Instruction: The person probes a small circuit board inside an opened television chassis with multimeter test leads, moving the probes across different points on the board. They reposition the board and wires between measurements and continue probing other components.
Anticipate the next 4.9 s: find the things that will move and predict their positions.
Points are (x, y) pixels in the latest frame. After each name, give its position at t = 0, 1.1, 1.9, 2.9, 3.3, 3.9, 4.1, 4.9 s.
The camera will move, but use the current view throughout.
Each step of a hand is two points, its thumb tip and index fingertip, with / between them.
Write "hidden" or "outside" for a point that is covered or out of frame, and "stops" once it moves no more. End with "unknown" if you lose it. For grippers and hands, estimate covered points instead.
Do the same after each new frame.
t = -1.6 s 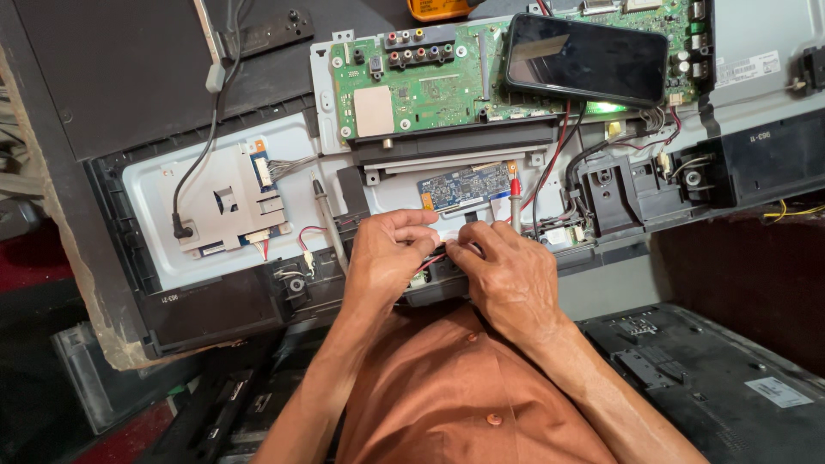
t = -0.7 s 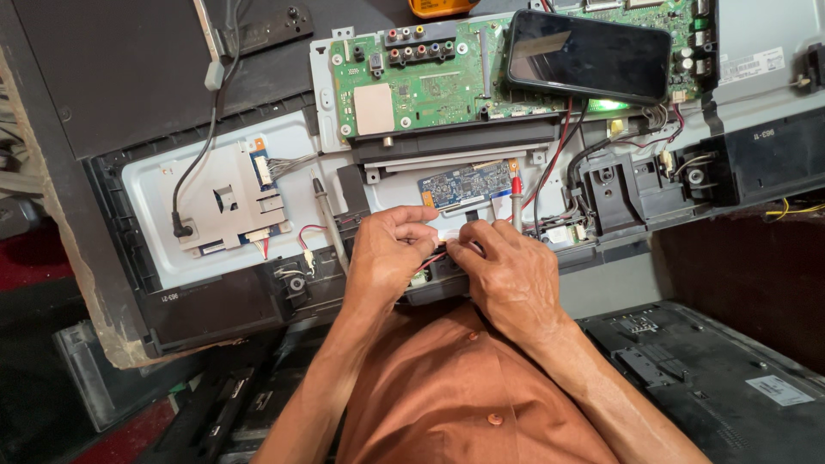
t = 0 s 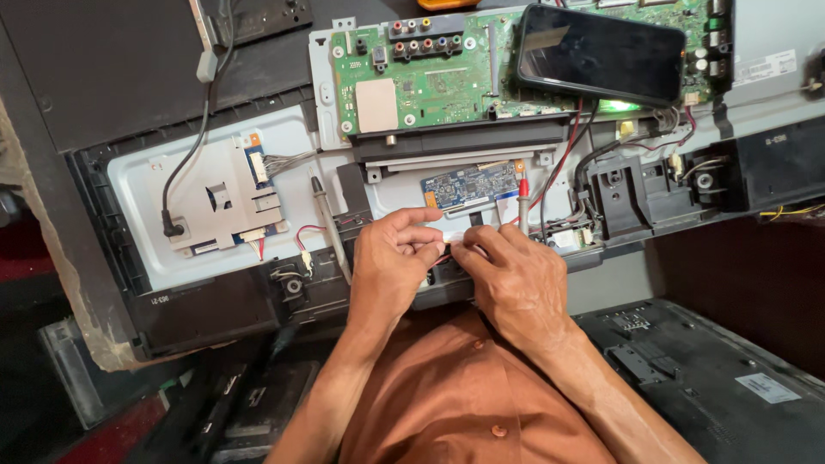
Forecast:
left hand: (438, 245)/(439, 215) (437, 270)/(436, 237) (436, 262)/(435, 233) (442, 245)/(442, 219) (440, 245)/(440, 217) (409, 256)/(404, 232) (417, 277)/(412, 251) (329, 330)/(328, 319)
right hand: (478, 266)/(458, 249) (475, 308)/(455, 264) (474, 302)/(455, 263) (478, 274)/(459, 254) (477, 270)/(460, 250) (485, 224)/(488, 190) (479, 240)/(480, 216) (548, 235)/(514, 207)

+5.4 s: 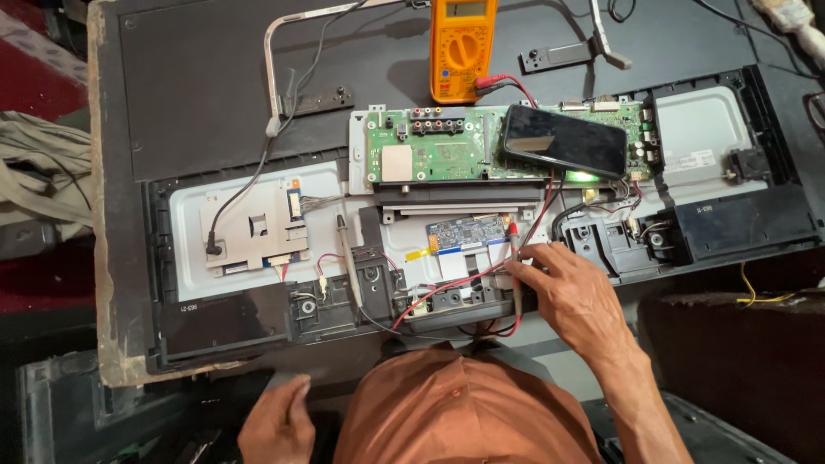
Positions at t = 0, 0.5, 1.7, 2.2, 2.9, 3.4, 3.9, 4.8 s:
grey test probe with black tip: (348, 255) (348, 255) (404, 299) (406, 299) (412, 264) (410, 254) stops
grey test probe with red tip: (517, 262) (519, 267) (508, 312) (515, 311) (510, 277) (491, 270) (486, 269) (484, 268)
left hand: (302, 387)/(302, 377) (314, 338)/(333, 298) (420, 303)/(423, 289) (424, 303)/(426, 294) (431, 266)/(433, 251) (427, 258)/(423, 249) stops
right hand: (540, 285)/(508, 261) (548, 282)/(523, 260) (498, 312)/(488, 288) (501, 308)/(492, 287) (494, 281)/(494, 264) (478, 279)/(478, 261) (475, 281)/(473, 260) (472, 280)/(471, 258)

